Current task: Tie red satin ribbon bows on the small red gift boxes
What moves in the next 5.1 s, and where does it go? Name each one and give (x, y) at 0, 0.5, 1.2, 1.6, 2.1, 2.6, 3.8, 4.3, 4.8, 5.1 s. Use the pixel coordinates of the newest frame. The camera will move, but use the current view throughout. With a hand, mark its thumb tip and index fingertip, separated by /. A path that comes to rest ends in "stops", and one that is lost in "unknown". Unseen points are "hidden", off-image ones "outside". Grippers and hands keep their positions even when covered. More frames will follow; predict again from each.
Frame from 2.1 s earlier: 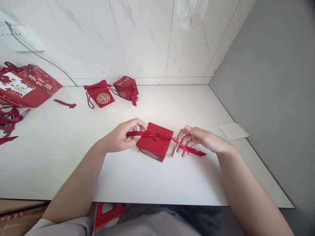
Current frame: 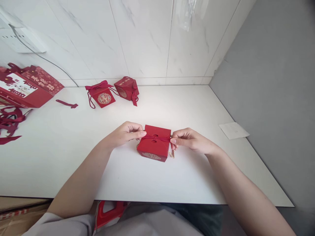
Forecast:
small red gift box with gold cord handles: (155, 144) (155, 148) (156, 149) (154, 148) (155, 149) (157, 149) (151, 138) (149, 139) (150, 138) (151, 141)
red satin ribbon: (157, 138) (156, 142) (157, 142) (157, 140) (156, 141) (158, 143) (152, 123) (152, 125) (154, 128) (154, 129)
left hand: (146, 133)/(139, 141) (139, 146)/(136, 148) (145, 145)/(145, 148) (147, 141)/(147, 145) (152, 138)/(151, 142) (152, 140)/(153, 144) (149, 118)/(152, 121) (149, 127)/(151, 128) (150, 127)/(151, 129) (151, 129)/(153, 129)
right hand: (172, 140)/(175, 149) (174, 141)/(175, 150) (171, 139)/(173, 148) (173, 139)/(172, 148) (172, 142)/(167, 148) (171, 145)/(166, 151) (159, 120)/(155, 127) (163, 123)/(158, 126) (163, 128)/(160, 133) (160, 133)/(154, 131)

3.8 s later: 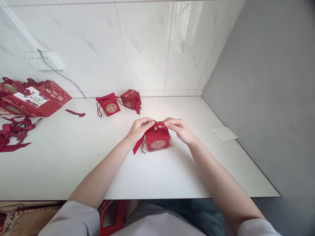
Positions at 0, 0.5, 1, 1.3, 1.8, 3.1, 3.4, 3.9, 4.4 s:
small red gift box with gold cord handles: (157, 138) (155, 139) (156, 138) (158, 140) (162, 136) (162, 131) stops
red satin ribbon: (157, 126) (158, 128) (159, 130) (160, 131) (160, 128) (162, 98) (162, 97) (166, 97) (166, 105)
left hand: (155, 122)/(157, 125) (155, 130)/(156, 131) (155, 130)/(156, 132) (157, 132)/(158, 132) (143, 124)/(141, 129) (164, 86)/(162, 86) (164, 84)/(163, 90) (169, 85)/(168, 89) (169, 85)/(170, 91)
right hand: (164, 123)/(161, 129) (167, 125)/(162, 128) (167, 130)/(165, 134) (165, 133)/(160, 132) (177, 119)/(176, 126) (166, 84)/(167, 76) (171, 80)/(168, 87) (169, 82)/(173, 90) (163, 89)/(170, 99)

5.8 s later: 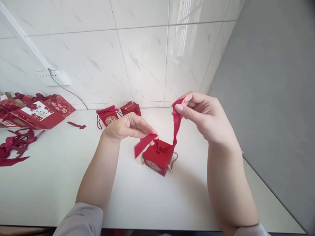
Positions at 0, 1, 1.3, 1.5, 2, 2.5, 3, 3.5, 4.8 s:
small red gift box with gold cord handles: (158, 157) (158, 157) (158, 157) (160, 158) (162, 159) (162, 158) (164, 157) (164, 157) (167, 154)
red satin ribbon: (172, 136) (166, 131) (167, 122) (170, 120) (172, 121) (170, 123) stops
left hand: (148, 137)/(154, 134) (168, 129)/(171, 123) (166, 127)/(175, 126) (163, 147)/(170, 148) (162, 149)/(167, 150) (167, 150)/(171, 153) (165, 145)/(168, 149) (165, 147)/(168, 150) (170, 142)/(174, 147)
right hand: (177, 106)/(180, 111) (161, 115)/(167, 115) (168, 106)/(174, 99) (174, 102)/(182, 90) (175, 102)/(180, 93) (170, 104)/(175, 98) (167, 109)/(170, 102) (170, 109)/(171, 103) (170, 110)/(171, 104)

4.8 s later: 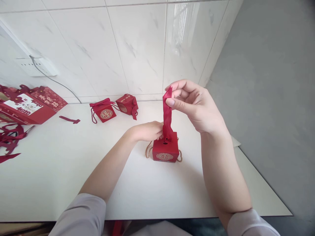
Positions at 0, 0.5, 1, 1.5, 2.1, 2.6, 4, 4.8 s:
red satin ribbon: (167, 117) (168, 115) (168, 115) (167, 115) (169, 111) (171, 113) (176, 130) (165, 137)
left hand: (168, 135)/(171, 140) (165, 140)/(167, 142) (163, 140)/(166, 141) unknown
right hand: (169, 100)/(170, 94) (169, 99)/(171, 93) (169, 99)/(171, 92) (167, 102)/(166, 94) (171, 98)/(174, 101) (174, 98)/(175, 100) (218, 94)/(208, 100) (215, 115)/(211, 119)

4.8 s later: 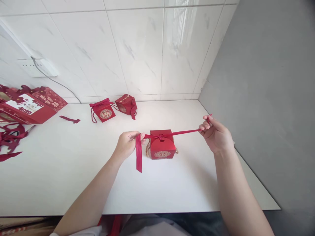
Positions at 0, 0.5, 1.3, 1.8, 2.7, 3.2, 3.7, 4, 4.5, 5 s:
small red gift box with gold cord handles: (162, 145) (162, 145) (162, 145) (163, 146) (164, 147) (164, 148) (164, 149) (164, 151) (162, 152) (163, 149)
red satin ribbon: (162, 136) (163, 136) (162, 139) (163, 139) (164, 143) (164, 143) (161, 144) (161, 144) (161, 145) (160, 136)
left hand: (147, 135)/(144, 142) (145, 137)/(142, 145) (135, 136)/(132, 145) (156, 143)/(151, 135) (156, 143)/(151, 155) (154, 143)/(148, 154) (147, 146)/(151, 153) (147, 145)/(152, 150) (153, 145)/(156, 149) (158, 136)/(159, 141)
right hand: (209, 115)/(205, 119) (204, 118)/(202, 124) (191, 131)/(192, 143) (173, 134)/(177, 143) (173, 139)/(182, 147) (175, 140)/(185, 147) (174, 140)/(181, 147) (173, 140)/(179, 148) (175, 143)/(171, 146) (170, 134)/(166, 139)

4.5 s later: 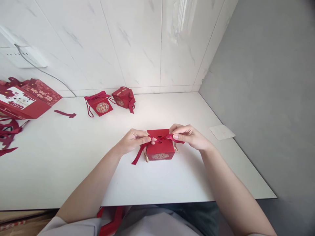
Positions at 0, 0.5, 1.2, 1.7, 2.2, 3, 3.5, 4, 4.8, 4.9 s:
red satin ribbon: (159, 138) (158, 129) (158, 129) (156, 130) (157, 131) (158, 132) stops
left hand: (151, 139)/(154, 143) (156, 129)/(158, 134) (157, 130)/(158, 132) (157, 132)/(157, 132) (158, 134)/(160, 135) (159, 135)/(160, 134) (158, 134)/(157, 130) (157, 135)/(156, 132) stops
right hand: (174, 136)/(170, 139) (168, 127)/(164, 132) (165, 130)/(162, 131) (164, 132)/(161, 129) (162, 132)/(158, 129) (164, 130)/(162, 132) (170, 127)/(167, 133) (171, 135)/(170, 138) (166, 139)/(162, 138) (163, 138)/(159, 137)

